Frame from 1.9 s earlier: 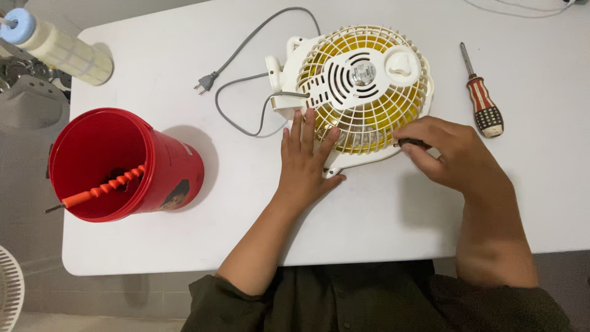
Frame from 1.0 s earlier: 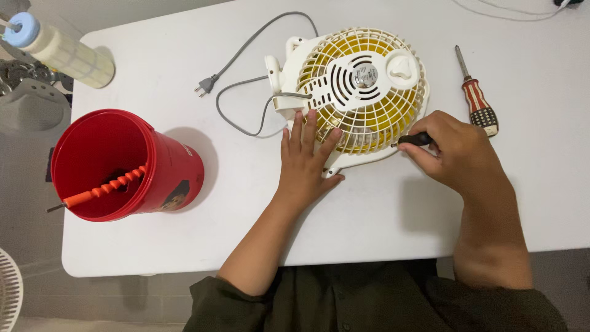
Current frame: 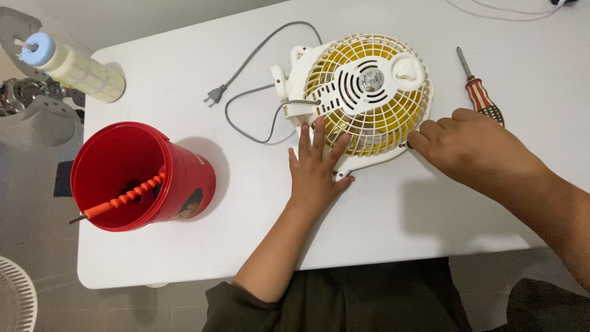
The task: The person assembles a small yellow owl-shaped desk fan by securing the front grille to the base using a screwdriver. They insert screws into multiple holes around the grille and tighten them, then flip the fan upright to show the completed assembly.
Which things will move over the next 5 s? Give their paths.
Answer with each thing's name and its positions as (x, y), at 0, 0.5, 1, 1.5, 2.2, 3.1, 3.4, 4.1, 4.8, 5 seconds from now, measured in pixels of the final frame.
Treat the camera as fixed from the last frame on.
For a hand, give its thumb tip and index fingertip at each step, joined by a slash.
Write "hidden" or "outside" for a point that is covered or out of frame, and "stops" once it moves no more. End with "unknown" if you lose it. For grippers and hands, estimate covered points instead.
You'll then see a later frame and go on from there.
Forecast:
small black-handled screwdriver: (410, 145) (409, 142) (403, 144) (407, 143) (403, 146) (408, 141) (405, 142) (388, 160) (363, 168) (363, 168)
right hand: (447, 143)/(426, 135) (409, 153)/(425, 135) (436, 146)/(421, 136) (413, 149)/(422, 136) (435, 144)/(424, 138) (421, 145)/(434, 145) (426, 145)/(433, 145) (389, 175)/(388, 157) (364, 179)/(364, 165) (363, 179)/(364, 164)

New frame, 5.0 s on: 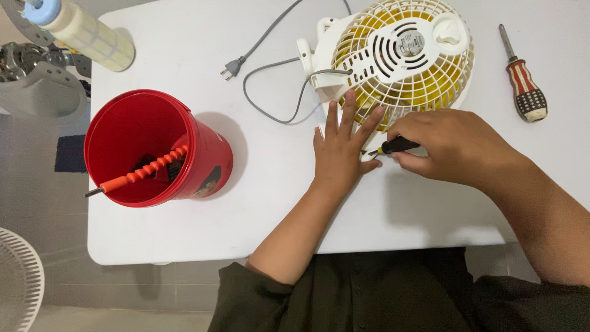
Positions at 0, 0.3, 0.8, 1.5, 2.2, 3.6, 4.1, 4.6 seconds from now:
small black-handled screwdriver: (396, 146) (397, 143) (398, 144) (395, 145) (376, 153) (382, 152) stops
right hand: (396, 158)/(399, 142) (397, 157)/(400, 140) (399, 157)/(402, 144) (397, 156)/(398, 141) (377, 163)/(379, 142) (370, 162)/(391, 150) (375, 164)/(393, 147) (384, 159)/(395, 148)

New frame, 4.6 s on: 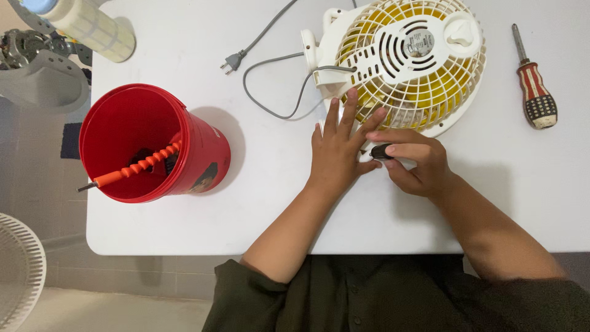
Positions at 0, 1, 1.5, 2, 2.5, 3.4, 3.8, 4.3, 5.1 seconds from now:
left hand: (379, 168)/(384, 109) (379, 168)/(384, 109) (381, 168)/(383, 108) (378, 168)/(384, 109) (378, 167)/(383, 108) (378, 167)/(384, 109) (379, 167)/(384, 110) (380, 167)/(381, 111) (362, 171)/(357, 108)
right hand: (383, 161)/(395, 150) (373, 165)/(390, 148) (379, 161)/(393, 147) (371, 163)/(383, 148) (373, 161)/(386, 148) (378, 161)/(385, 149) (376, 163)/(381, 151) (373, 161)/(387, 147) (382, 167)/(377, 148)

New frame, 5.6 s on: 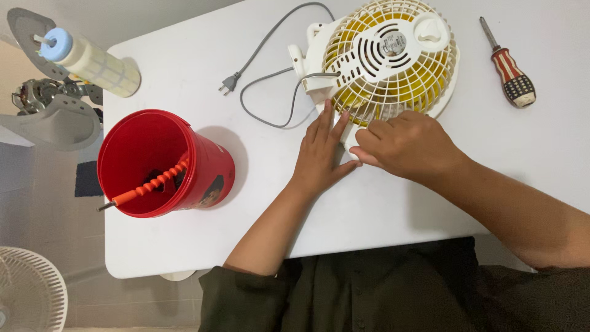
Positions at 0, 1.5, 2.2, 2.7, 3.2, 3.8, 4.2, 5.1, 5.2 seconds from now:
right hand: (358, 155)/(378, 143) (377, 150)/(370, 145) (376, 151)/(383, 141) (372, 161)/(382, 150) (365, 164)/(380, 150) (372, 160)/(379, 150) (369, 162)/(385, 148) stops

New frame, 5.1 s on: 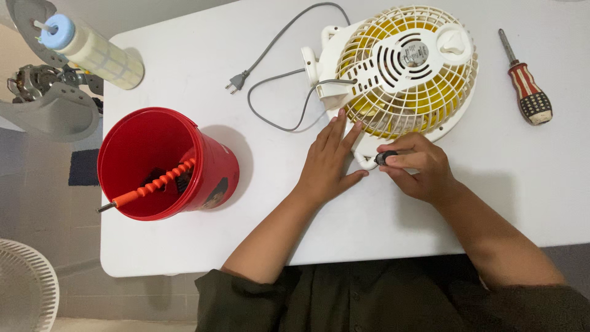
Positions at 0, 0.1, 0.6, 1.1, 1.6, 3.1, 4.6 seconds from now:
left hand: (365, 176)/(359, 121) (365, 176)/(359, 122) (365, 176)/(358, 121) (364, 176)/(358, 121) (358, 171)/(340, 111) (349, 168)/(333, 111) (350, 168)/(333, 111)
right hand: (381, 167)/(392, 158) (377, 169)/(393, 159) (376, 170)/(387, 159) (382, 167)/(389, 158) (371, 176)/(385, 165) (379, 169)/(396, 154) (382, 162)/(391, 156)

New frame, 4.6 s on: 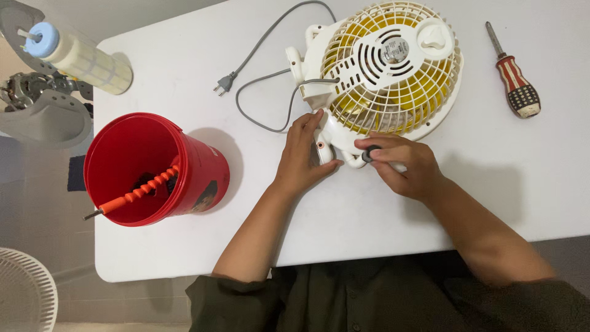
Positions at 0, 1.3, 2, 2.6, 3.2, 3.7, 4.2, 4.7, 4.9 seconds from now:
small black-handled screwdriver: (371, 154) (367, 157) (369, 156) (370, 157) (370, 157) (364, 154) (364, 155) (356, 163) (367, 159)
left hand: (339, 167)/(320, 111) (338, 166)/(319, 110) (335, 172)/(319, 108) (335, 170)/(320, 108) (335, 169)/(321, 109) (336, 169)/(323, 110) (360, 179)/(362, 146) (356, 171)/(354, 158) (356, 168)/(353, 156)
right hand: (369, 161)/(377, 155) (363, 168)/(372, 156) (363, 166)/(375, 152) (365, 167)/(376, 155) (364, 169)/(378, 152) (362, 162)/(371, 150) (359, 166)/(379, 149) (363, 171)/(358, 155) (354, 169)/(366, 147)

